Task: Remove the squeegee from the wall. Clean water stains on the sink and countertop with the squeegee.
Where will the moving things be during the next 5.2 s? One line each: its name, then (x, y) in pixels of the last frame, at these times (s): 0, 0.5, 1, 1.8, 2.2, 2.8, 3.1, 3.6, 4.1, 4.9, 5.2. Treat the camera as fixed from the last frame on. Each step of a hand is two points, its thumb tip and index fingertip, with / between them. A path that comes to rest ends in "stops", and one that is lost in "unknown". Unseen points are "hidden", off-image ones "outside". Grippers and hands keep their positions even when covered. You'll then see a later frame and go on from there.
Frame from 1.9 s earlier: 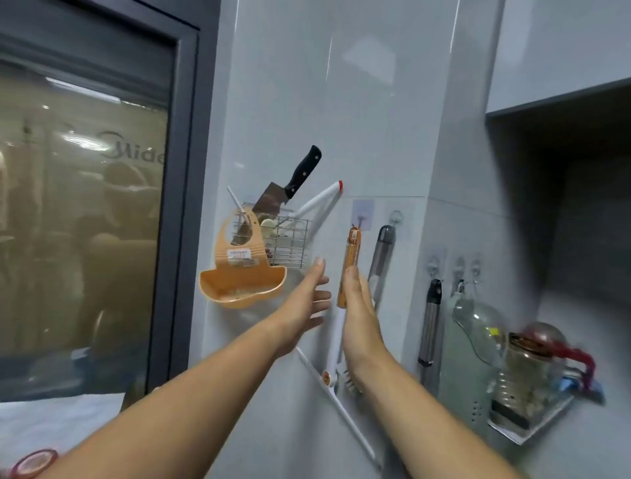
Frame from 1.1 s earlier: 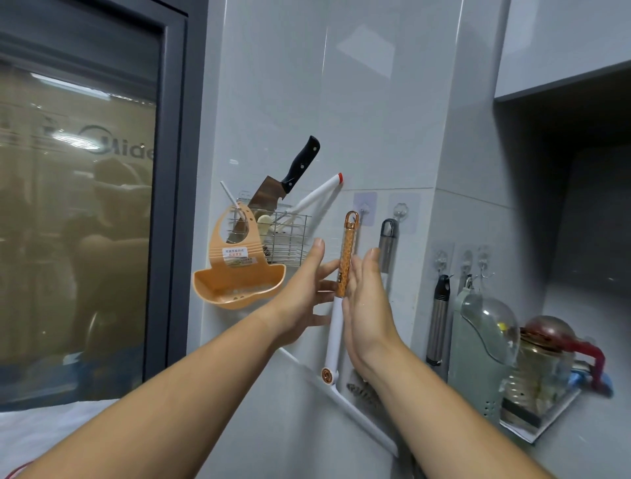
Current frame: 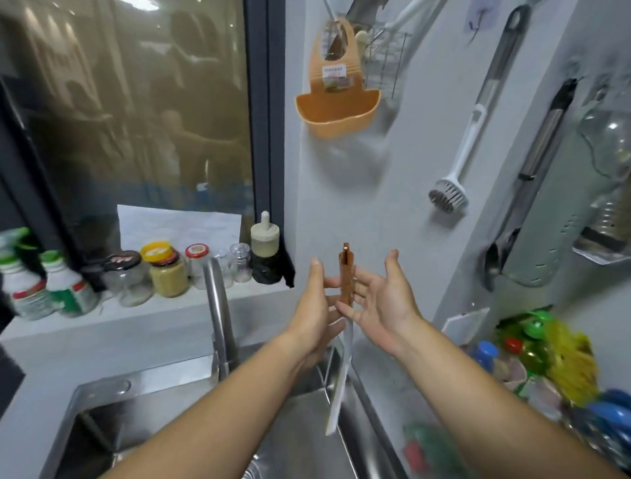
white squeegee with orange grip: (348, 331) (345, 411) (337, 352) (299, 338) (300, 345) (284, 345) (311, 362) (329, 333) (348, 361) (359, 405) (350, 379)
left hand: (315, 259)/(352, 286) (304, 362)/(350, 392) (322, 345)/(340, 351) (270, 360)/(253, 350) (270, 361)/(247, 349) (260, 372)/(242, 364) (266, 363)/(246, 355) (281, 347)/(270, 335) (268, 348)/(265, 336) (276, 350)/(268, 343) (275, 368)/(270, 366)
right hand: (391, 248)/(335, 266) (375, 350)/(329, 406) (354, 359)/(352, 367) (308, 360)/(306, 340) (314, 368)/(308, 349) (297, 366)/(289, 349) (334, 380)/(320, 358) (342, 353)/(334, 337) (366, 387)/(354, 364) (380, 440)/(371, 412) (370, 407)/(362, 393)

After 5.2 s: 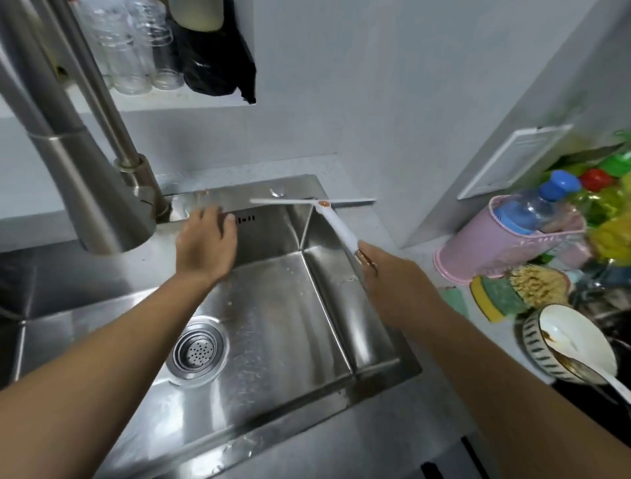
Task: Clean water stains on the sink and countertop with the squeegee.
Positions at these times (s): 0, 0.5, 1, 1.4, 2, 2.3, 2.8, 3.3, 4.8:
white squeegee with orange grip: (341, 228) (374, 324) (376, 304) (377, 381) (377, 439) (223, 433) outside outside outside
left hand: (228, 216)/(223, 216) (215, 440)/(204, 444) (216, 465)/(205, 448) (219, 468)/(209, 452) (211, 478)/(211, 442) outside/(24, 458) outside outside outside
right hand: (369, 263)/(357, 248) (405, 380)/(390, 335) (402, 351)/(391, 327) (410, 454)/(397, 392) outside/(405, 455) outside/(264, 458) outside (22, 304)/(23, 288) outside

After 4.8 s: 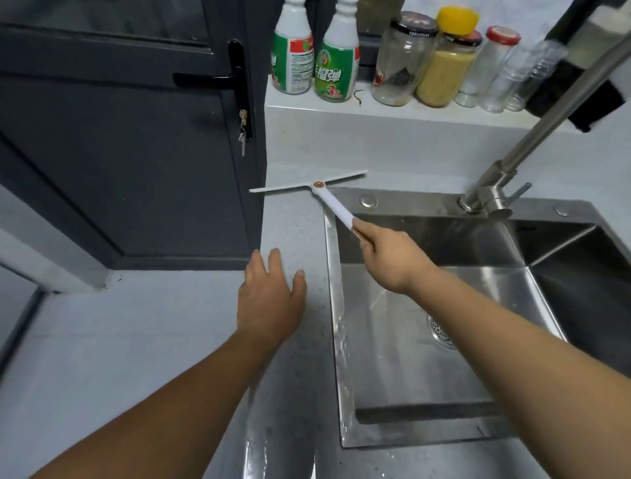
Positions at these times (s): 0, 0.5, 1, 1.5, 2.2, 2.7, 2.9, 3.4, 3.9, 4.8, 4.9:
white squeegee with orange grip: (336, 206) (394, 275) (318, 214) (396, 296) (427, 331) (377, 308) (403, 344) (442, 371) (446, 455) (440, 460) (464, 439)
left hand: (298, 269)/(275, 250) (291, 280)/(260, 263) (297, 301)/(272, 277) (300, 347)/(256, 319) (261, 361)/(259, 349) (292, 375)/(262, 351) (278, 375)/(239, 348) (271, 457)/(253, 415) (257, 462)/(253, 423) (315, 450)/(301, 427) (336, 443)/(321, 418)
right hand: (365, 236)/(352, 216) (443, 322)/(419, 292) (351, 234)/(335, 216) (450, 327)/(419, 311) (495, 364)/(463, 340) (430, 336)/(400, 311) (466, 372)/(434, 347) (527, 417)/(495, 392) outside (525, 447)/(494, 445) (546, 426)/(520, 430)

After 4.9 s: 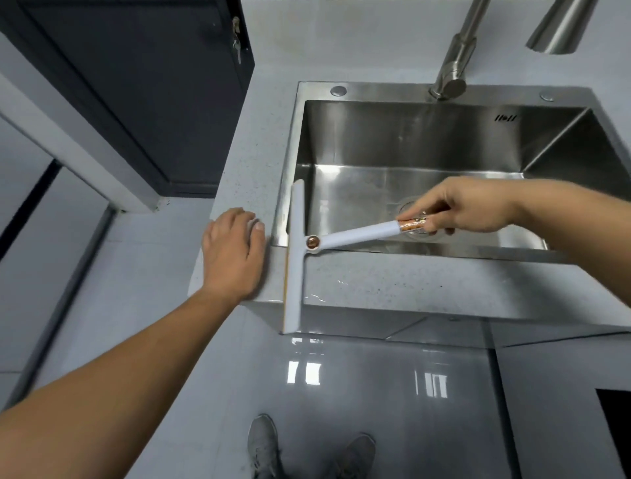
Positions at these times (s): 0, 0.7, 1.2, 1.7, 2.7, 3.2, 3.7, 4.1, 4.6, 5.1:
white squeegee with orange grip: (355, 235) (414, 233) (497, 213) (490, 226) (545, 209) (570, 207) (630, 201) (617, 211) outside outside
left hand: (254, 223)/(255, 221) (318, 222)/(313, 220) (367, 214)/(356, 211) (382, 214)/(370, 214) (408, 197)/(406, 212) (448, 215)/(431, 213) (487, 201)/(468, 202) (500, 207)/(486, 217) (517, 205)/(485, 203) (515, 203)/(501, 213)
right hand: (424, 228)/(396, 225) (471, 217)/(456, 217) (556, 199)/(541, 200) (549, 209)/(536, 208) (592, 183)/(584, 183) (624, 191)/(619, 188) outside outside outside outside

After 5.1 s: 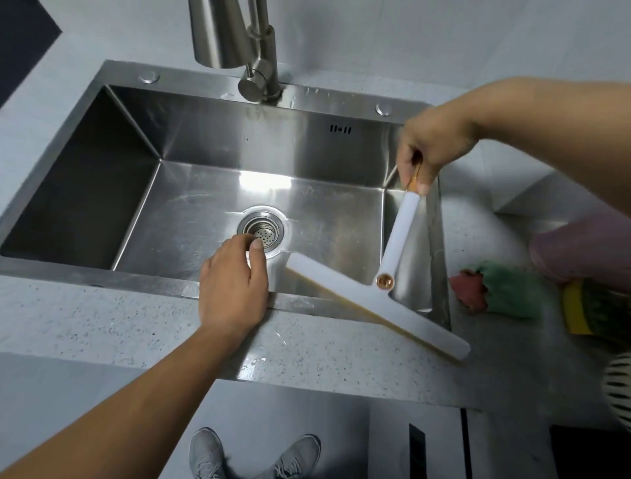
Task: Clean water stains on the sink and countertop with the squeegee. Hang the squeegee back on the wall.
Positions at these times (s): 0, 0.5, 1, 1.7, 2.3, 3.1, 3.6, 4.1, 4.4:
white squeegee with orange grip: (398, 237) (372, 227) (325, 287) (395, 258) (412, 187) (416, 157) outside hidden hidden
left hand: (253, 241)/(262, 246) (236, 236)/(244, 228) (172, 233)/(190, 237) (242, 235)/(244, 230) (284, 240)/(278, 240) (304, 225)/(305, 227) outside/(561, 41) unknown
right hand: (424, 197)/(410, 194) (414, 184)/(404, 178) (366, 252)/(356, 246) (434, 213)/(422, 209) (435, 147)/(429, 141) (465, 125)/(491, 126) outside unknown

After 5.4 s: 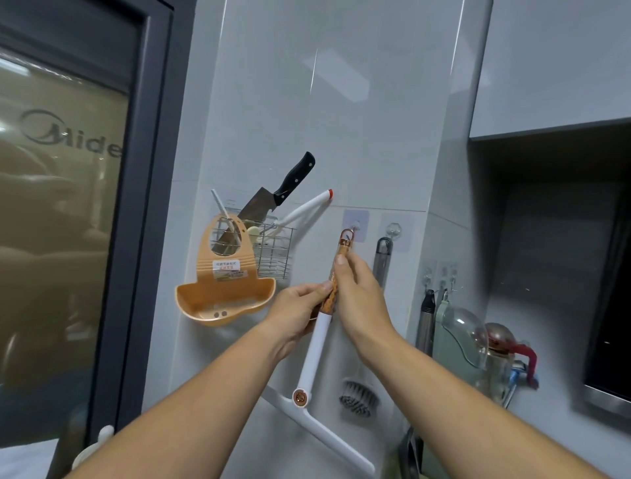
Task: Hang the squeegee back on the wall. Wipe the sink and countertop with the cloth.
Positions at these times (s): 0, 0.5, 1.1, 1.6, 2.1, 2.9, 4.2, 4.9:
white squeegee with orange grip: (314, 354) (314, 355) (327, 355) (350, 399) hidden hidden hidden hidden
left hand: (332, 284)/(337, 294) (333, 288)/(336, 298) (331, 298)/(335, 303) outside outside outside unknown
right hand: (337, 254)/(334, 248) (349, 258)/(327, 269) (352, 280)/(331, 281) outside outside outside unknown

